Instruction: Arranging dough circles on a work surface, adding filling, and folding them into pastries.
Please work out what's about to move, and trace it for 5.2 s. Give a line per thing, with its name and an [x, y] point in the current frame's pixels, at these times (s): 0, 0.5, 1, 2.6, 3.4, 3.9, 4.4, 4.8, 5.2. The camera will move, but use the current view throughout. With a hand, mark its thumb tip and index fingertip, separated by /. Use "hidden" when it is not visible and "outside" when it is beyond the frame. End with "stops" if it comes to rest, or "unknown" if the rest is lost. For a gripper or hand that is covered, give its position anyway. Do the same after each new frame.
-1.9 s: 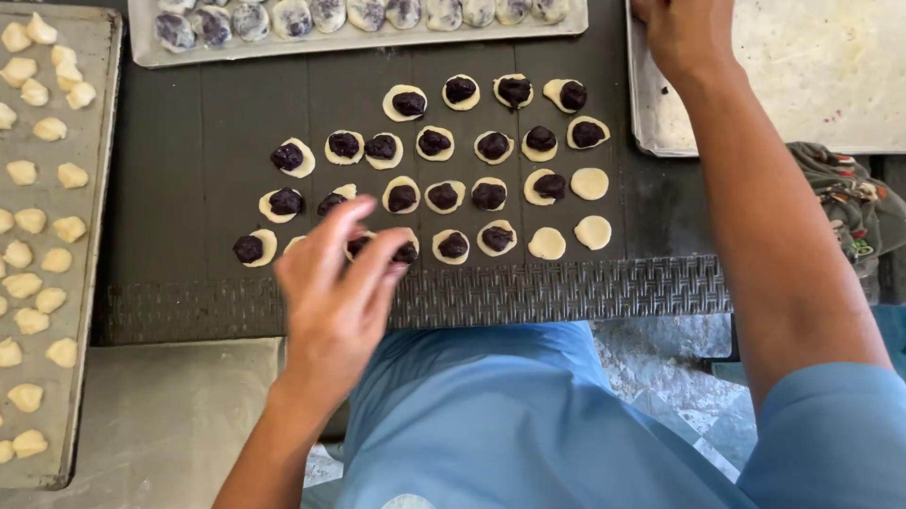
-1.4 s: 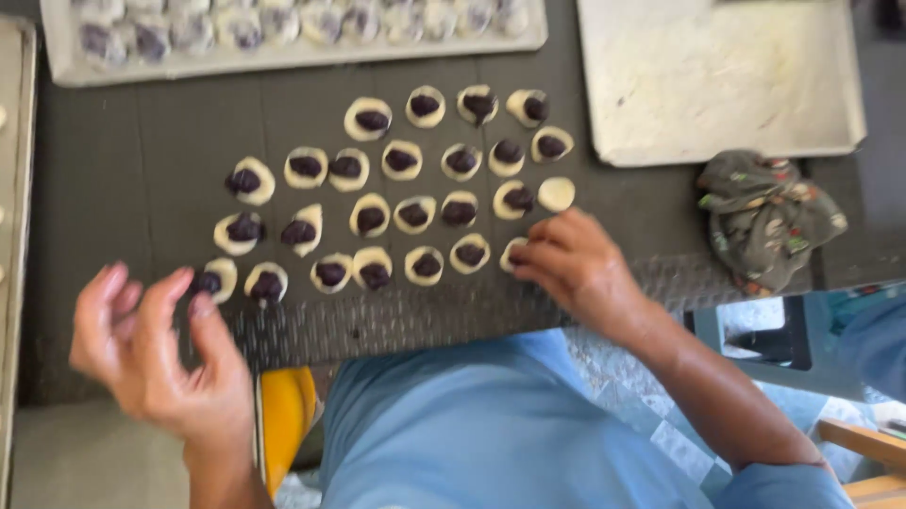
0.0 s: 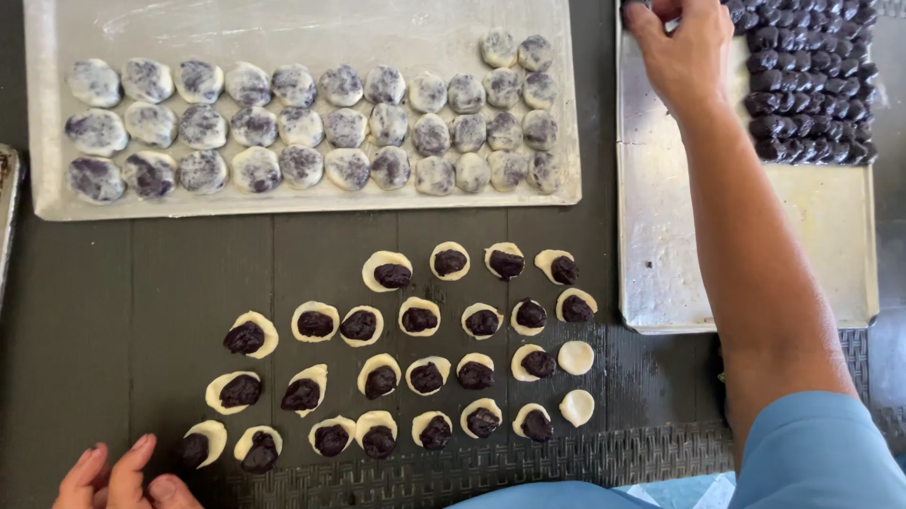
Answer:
dough circle with purple filling: [202, 445] [202, 445] [202, 445] [206, 450] [200, 462] [173, 495] outside [163, 466] [133, 490]
lump of purple filling: [637, 9] [673, 106] [603, 381] [576, 374] stops
left hand: [147, 474]/[143, 440] [145, 508]/[142, 459] outside/[161, 500] [189, 494]/[173, 486] [210, 479]/[177, 476] [195, 508]/[175, 501] outside/[138, 476] [156, 464]/[121, 450] outside/[55, 508]
right hand: [635, 8]/[656, 14] [689, 82]/[692, 87] [604, 393]/[608, 374] [398, 444]/[378, 440] outside/[167, 501] outside outside outside/[106, 508] outside/[109, 490]

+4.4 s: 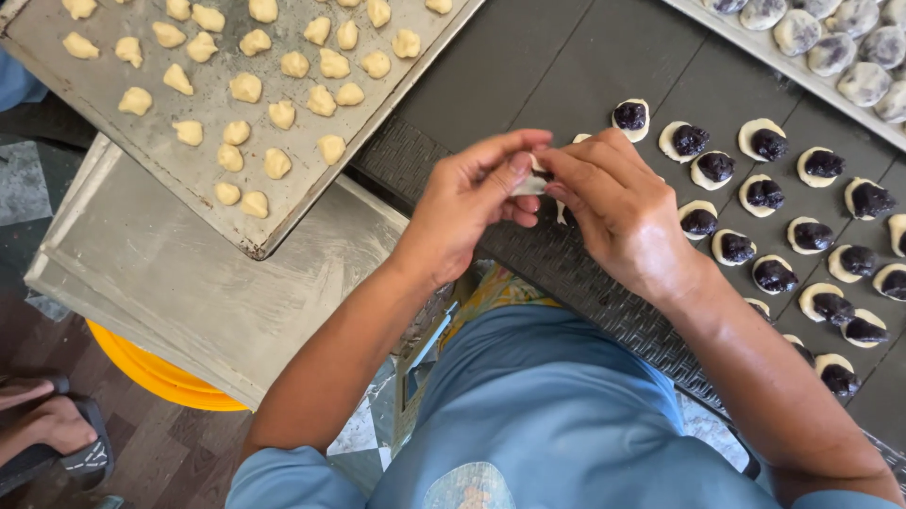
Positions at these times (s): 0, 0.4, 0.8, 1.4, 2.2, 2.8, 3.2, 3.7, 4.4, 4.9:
dough circle with purple filling: [529, 180] [524, 165] [507, 163] [509, 170] [501, 182] [516, 163] stops
dough circle with purple filling: [562, 212] [562, 212] [562, 212] [562, 212] [562, 212] [576, 213] [573, 216] [569, 229] [590, 212] [579, 211]
left hand: [530, 158]/[539, 148] [523, 160]/[529, 126] [500, 172]/[502, 123] [490, 180]/[498, 155] [460, 178]/[442, 165] [583, 231]/[578, 203] [573, 235]/[574, 215] [566, 243]/[584, 210] [600, 215]/[598, 197] [575, 195]/[581, 183]
right hand: [543, 180]/[544, 159] [511, 176]/[526, 148] [510, 161]/[524, 141] [499, 174]/[515, 169] [430, 144]/[416, 51] [577, 194]/[586, 190] [589, 220]/[593, 192] [571, 242]/[585, 222] [592, 242]/[620, 196] [597, 232]/[608, 202]

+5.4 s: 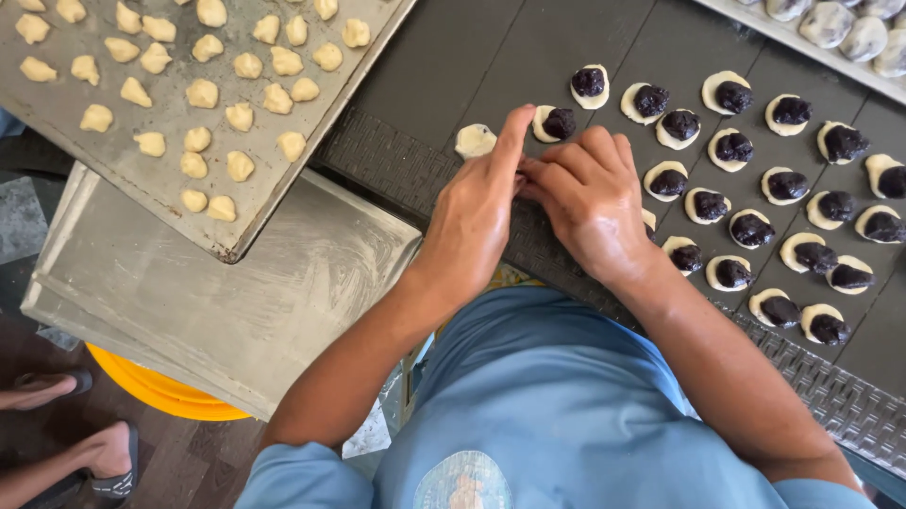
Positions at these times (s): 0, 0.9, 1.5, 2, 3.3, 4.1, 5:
dough circle with purple filling: [520, 177] [513, 183] [506, 192] [525, 177] stops
dough circle with purple filling: [553, 123] [553, 123] [553, 123] [553, 123] [530, 125] [541, 132] [538, 133]
left hand: [515, 174]/[531, 104] [497, 196]/[491, 168] [438, 185]/[414, 136] [535, 182]/[530, 152] [545, 133]/[541, 121] [545, 120]/[557, 96] [509, 129]/[506, 84]
right hand: [515, 177]/[530, 166] [526, 183]/[534, 172] [437, 154]/[439, 47] [585, 46]/[586, 32] [524, 145]/[543, 105] [532, 146]/[558, 118] [514, 92]/[527, 56]

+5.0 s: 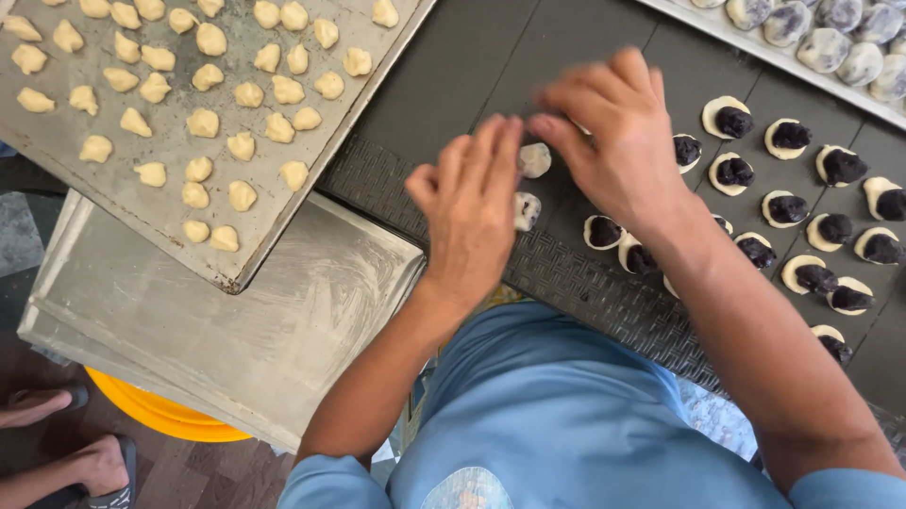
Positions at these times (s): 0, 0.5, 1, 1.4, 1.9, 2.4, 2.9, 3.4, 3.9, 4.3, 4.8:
dough circle with purple filling: hidden hidden [601, 117] [600, 118] [609, 103] [609, 91] [578, 100] [560, 106] [572, 110] stops
left hand: [515, 165]/[512, 122] [494, 113]/[497, 69] [591, 123]/[593, 119] [597, 123]/[586, 111] [624, 114]/[611, 108] [602, 74]/[603, 68] [558, 100]/[597, 26] [541, 109]/[564, 51] [561, 110]/[570, 95] [560, 117]/[553, 89] [563, 113]/[578, 99]
right hand: [519, 129]/[532, 93] [538, 66]/outside [613, 90]/[613, 95] [599, 138]/[611, 97] [600, 136]/[634, 89] [620, 104]/[637, 63] [561, 118]/[587, 89] [554, 111]/[578, 106] [564, 125]/[587, 105] [591, 112]/[595, 94] [578, 106]/[587, 103]

